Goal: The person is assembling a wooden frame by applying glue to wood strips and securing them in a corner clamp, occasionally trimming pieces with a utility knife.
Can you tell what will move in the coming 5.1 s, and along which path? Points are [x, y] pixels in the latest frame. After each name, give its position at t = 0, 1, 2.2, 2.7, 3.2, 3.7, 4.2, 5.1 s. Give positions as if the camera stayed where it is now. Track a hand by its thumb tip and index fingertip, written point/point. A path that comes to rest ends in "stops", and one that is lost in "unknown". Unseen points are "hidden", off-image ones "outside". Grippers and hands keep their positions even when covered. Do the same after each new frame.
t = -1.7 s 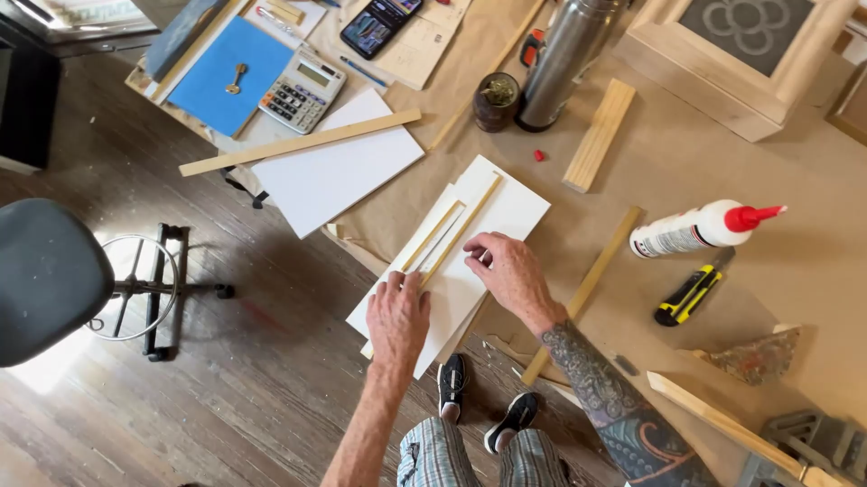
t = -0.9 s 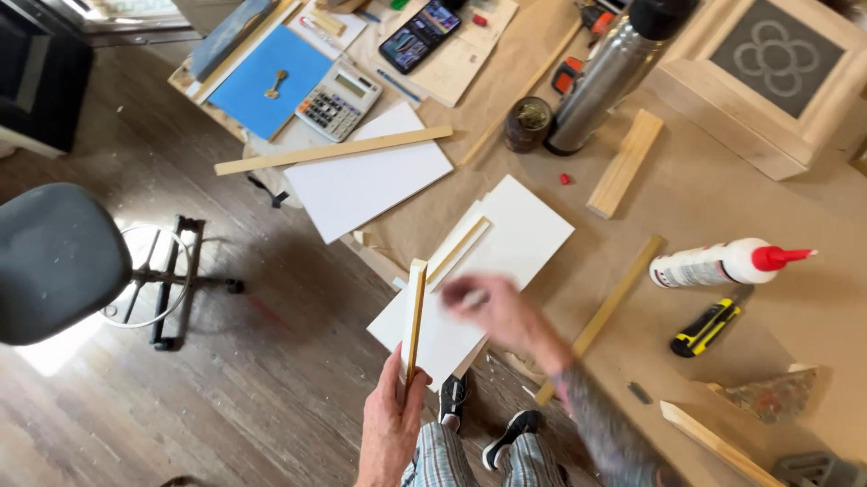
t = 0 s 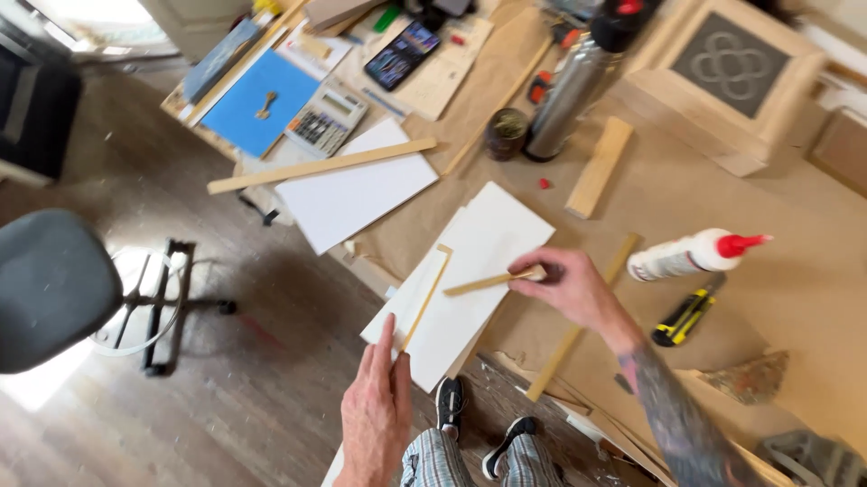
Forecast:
long white and gold frame strip: [410, 331] [648, 426] outside outside outside outside [649, 416] [645, 426]
short white and gold frame strip: [493, 281] [657, 450] outside outside outside outside [659, 437] [676, 447]
white glue bottle with red nozzle: [685, 256] [685, 256] [685, 256] [685, 256] [685, 256] [685, 256] [685, 256] outside
left hand: [405, 362]/[389, 316] outside/[654, 412] outside outside outside outside [657, 434]/[675, 414] [669, 465]/[680, 423]
right hand: [511, 288]/[508, 271] [687, 436]/[682, 417] outside outside outside outside [735, 301]/[648, 275] outside

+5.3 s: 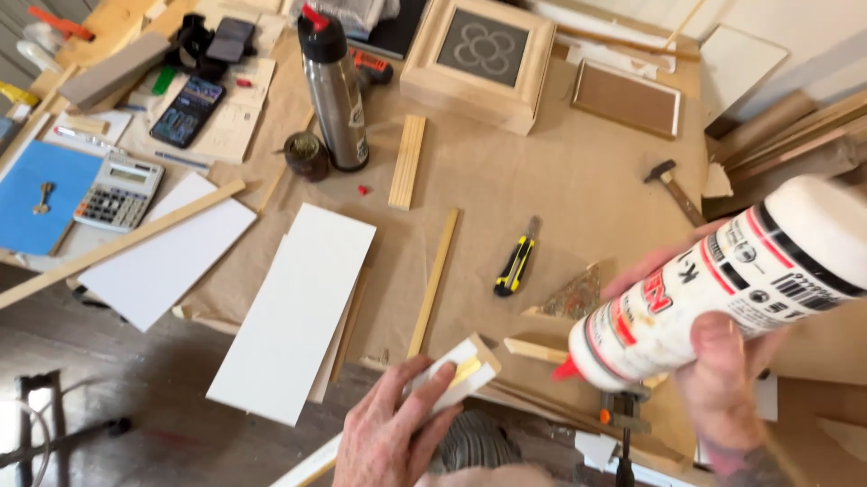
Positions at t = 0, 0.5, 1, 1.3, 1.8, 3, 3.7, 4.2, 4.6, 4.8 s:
long white and gold frame strip: [423, 380] [439, 413] [442, 414] [444, 413] [444, 414] [408, 381] [420, 381] [440, 462] outside outside
short white and gold frame strip: [459, 390] [487, 424] [490, 426] [492, 425] [494, 428] [448, 380] [454, 403] outside outside outside
white glue bottle with red nozzle: [711, 291] [697, 254] [689, 248] [693, 248] [688, 245] [494, 141] [480, 149] stops
left hand: [454, 409]/[447, 369] [480, 444]/[476, 399] [479, 445]/[478, 403] [482, 444]/[481, 401] [483, 447]/[481, 403] [426, 389]/[418, 370] [456, 421]/[450, 376] outside/[470, 470] outside outside
right hand: [699, 342]/[687, 282] [781, 238]/[679, 190] [745, 220]/[665, 189] [739, 222]/[672, 188] [732, 218]/[676, 174] [472, 162]/[477, 165] [547, 352]/[481, 323] outside outside outside

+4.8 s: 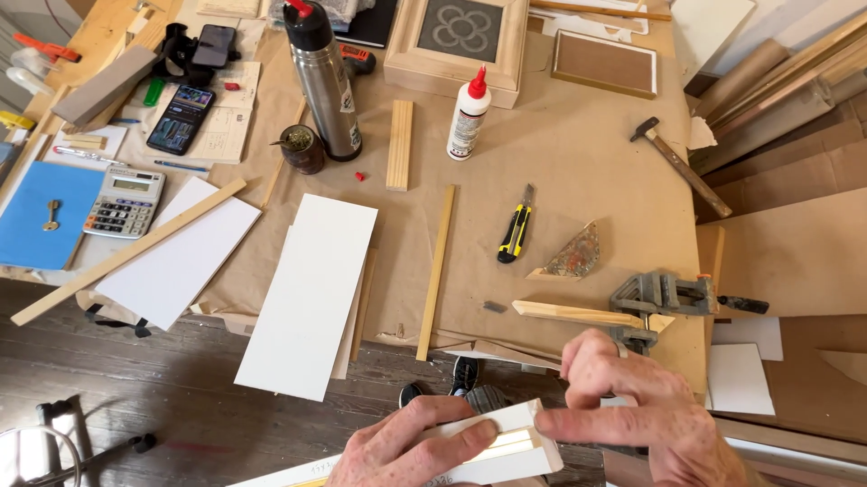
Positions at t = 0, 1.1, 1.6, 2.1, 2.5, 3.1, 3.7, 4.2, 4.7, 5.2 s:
long white and gold frame strip: [458, 427] [464, 423] [464, 423] [465, 420] [461, 418] [455, 408] [452, 406] [448, 400] [448, 400] [443, 391]
short white and gold frame strip: [501, 465] [514, 459] [518, 459] [515, 459] [513, 456] [504, 435] [500, 433] [497, 420] [497, 422] [498, 403]
left hand: outside/[495, 429] [497, 479]/[499, 425] [501, 472]/[504, 425] [498, 470]/[502, 425] [496, 469]/[500, 426] [496, 445]/[489, 403] [493, 441]/[486, 400] [489, 419]/[485, 388] [480, 410]/[483, 386] [478, 408]/[477, 376]
right hand: outside/[533, 416] [689, 453]/[557, 380] [724, 468]/[565, 401] [644, 465]/[557, 436] [577, 481]/[572, 466] [543, 469]/[529, 405] [522, 445]/[536, 405] [525, 443]/[537, 404] [529, 427]/[546, 391] [632, 456]/[594, 380]

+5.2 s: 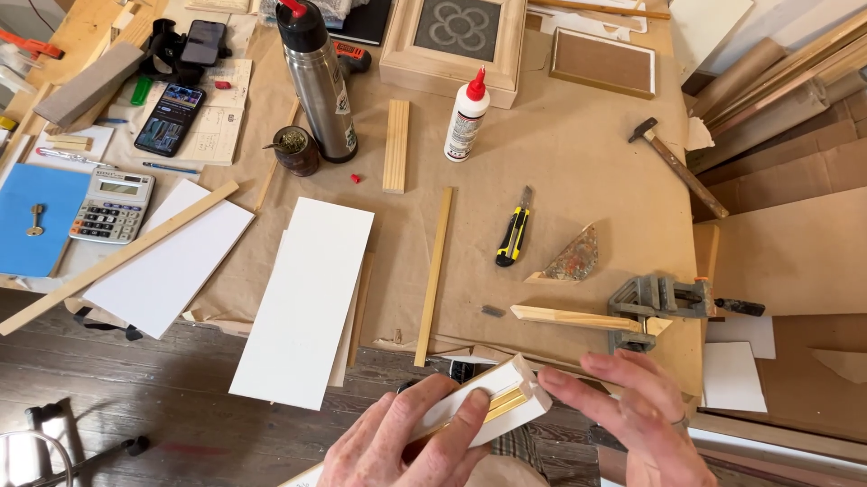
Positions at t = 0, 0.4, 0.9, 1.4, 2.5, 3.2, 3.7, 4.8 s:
long white and gold frame strip: [444, 410] [443, 409] [443, 415] [449, 417] [460, 433] [466, 440] [477, 433] outside
short white and gold frame strip: [501, 422] [499, 421] [497, 439] [500, 443] [517, 471] [524, 477] [525, 471] outside
left hand: [481, 427]/[480, 394] [481, 424]/[479, 392] [487, 449]/[484, 407] [492, 441]/[488, 408] [509, 473]/[504, 433] [519, 481]/[508, 440] [517, 468]/[517, 438] outside
right hand: [640, 480]/[600, 398] [641, 474]/[593, 394] [737, 392]/[609, 311] [550, 426]/[580, 318] [567, 432]/[582, 331] [604, 440]/[575, 345] [718, 434]/[614, 368] outside

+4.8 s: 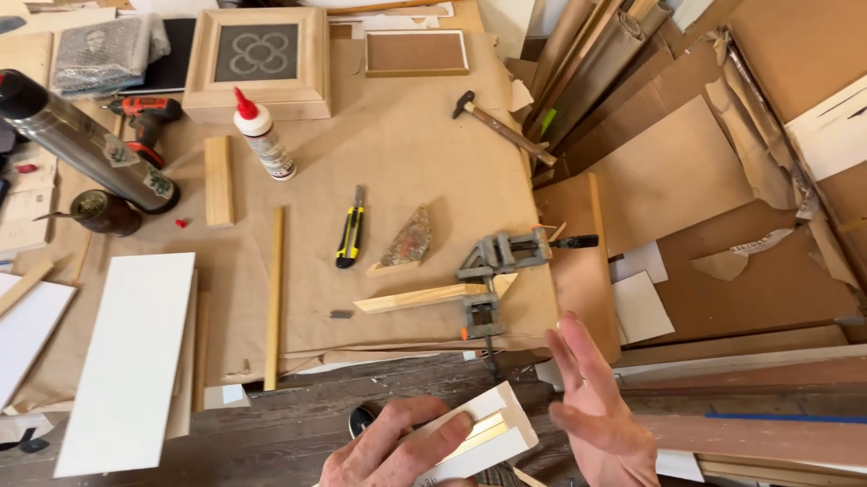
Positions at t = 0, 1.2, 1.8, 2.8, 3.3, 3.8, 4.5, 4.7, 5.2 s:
long white and gold frame strip: [440, 423] [440, 434] [431, 442] [463, 212] [490, 191] [482, 199] [481, 206] stops
short white and gold frame strip: [482, 453] [469, 463] [544, 396] [506, 266] [461, 276] [462, 290] [452, 294] stops
left hand: [471, 456]/[472, 420] [460, 452]/[448, 440] [536, 416]/[546, 383] [507, 252]/[516, 252] [444, 276]/[457, 267] [456, 284]/[453, 293] [343, 245]/[348, 200] [305, 341]/[282, 282] [256, 481]/[247, 369]
right hand: [596, 462]/[544, 410] [536, 355]/[504, 357] [611, 372]/[574, 331] [508, 245]/[489, 226] [489, 200]/[506, 163] [483, 209]/[492, 170] [415, 346]/[396, 324] [362, 384]/[333, 350] [335, 453]/[303, 410]

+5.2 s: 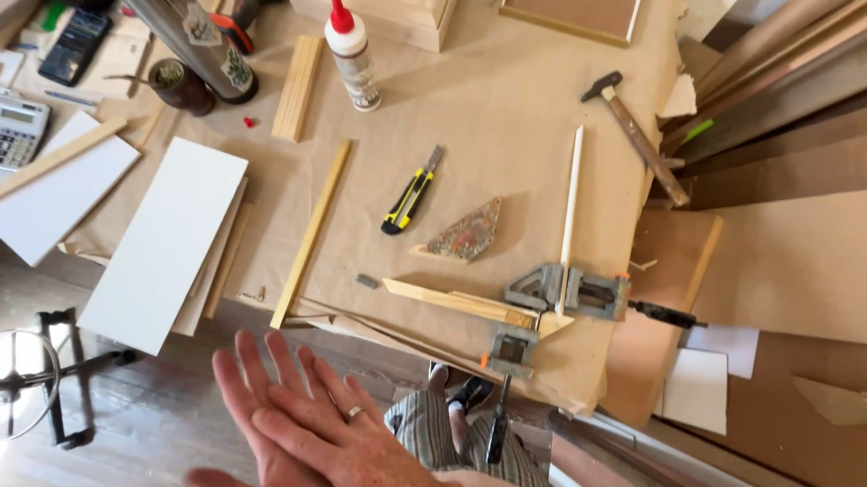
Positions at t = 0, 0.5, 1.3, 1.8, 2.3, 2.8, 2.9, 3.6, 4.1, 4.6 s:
long white and gold frame strip: [569, 223] [569, 223] [580, 202] [584, 200] [600, 194] stops
paint-stained triangular plate: [466, 234] [466, 234] [536, 271] [536, 275] [542, 276] [530, 281] [530, 280] [532, 278] [549, 270] [543, 271]
mitred pine wood piece: [458, 302] [458, 302] [458, 302] [458, 302] [458, 302] [492, 286] [496, 285] [537, 289] [541, 281] [534, 280]
left hand: [189, 473]/[221, 348] [447, 226]/[455, 195] [532, 262]/[547, 242] [533, 268]/[546, 247] [503, 286]/[503, 258] [450, 299]/[468, 295] [456, 300]/[475, 299] [511, 314]/[522, 311] [529, 308]/[549, 307] [525, 307]/[546, 306]
right hand: [277, 481]/[264, 415] [577, 287]/[583, 270] [573, 227]/[594, 207] [572, 222]/[593, 205] [585, 230]/[592, 209] [545, 285]/[533, 251] [544, 284]/[533, 251] [546, 280]/[535, 252] [486, 434]/[511, 422] [480, 444]/[497, 432]

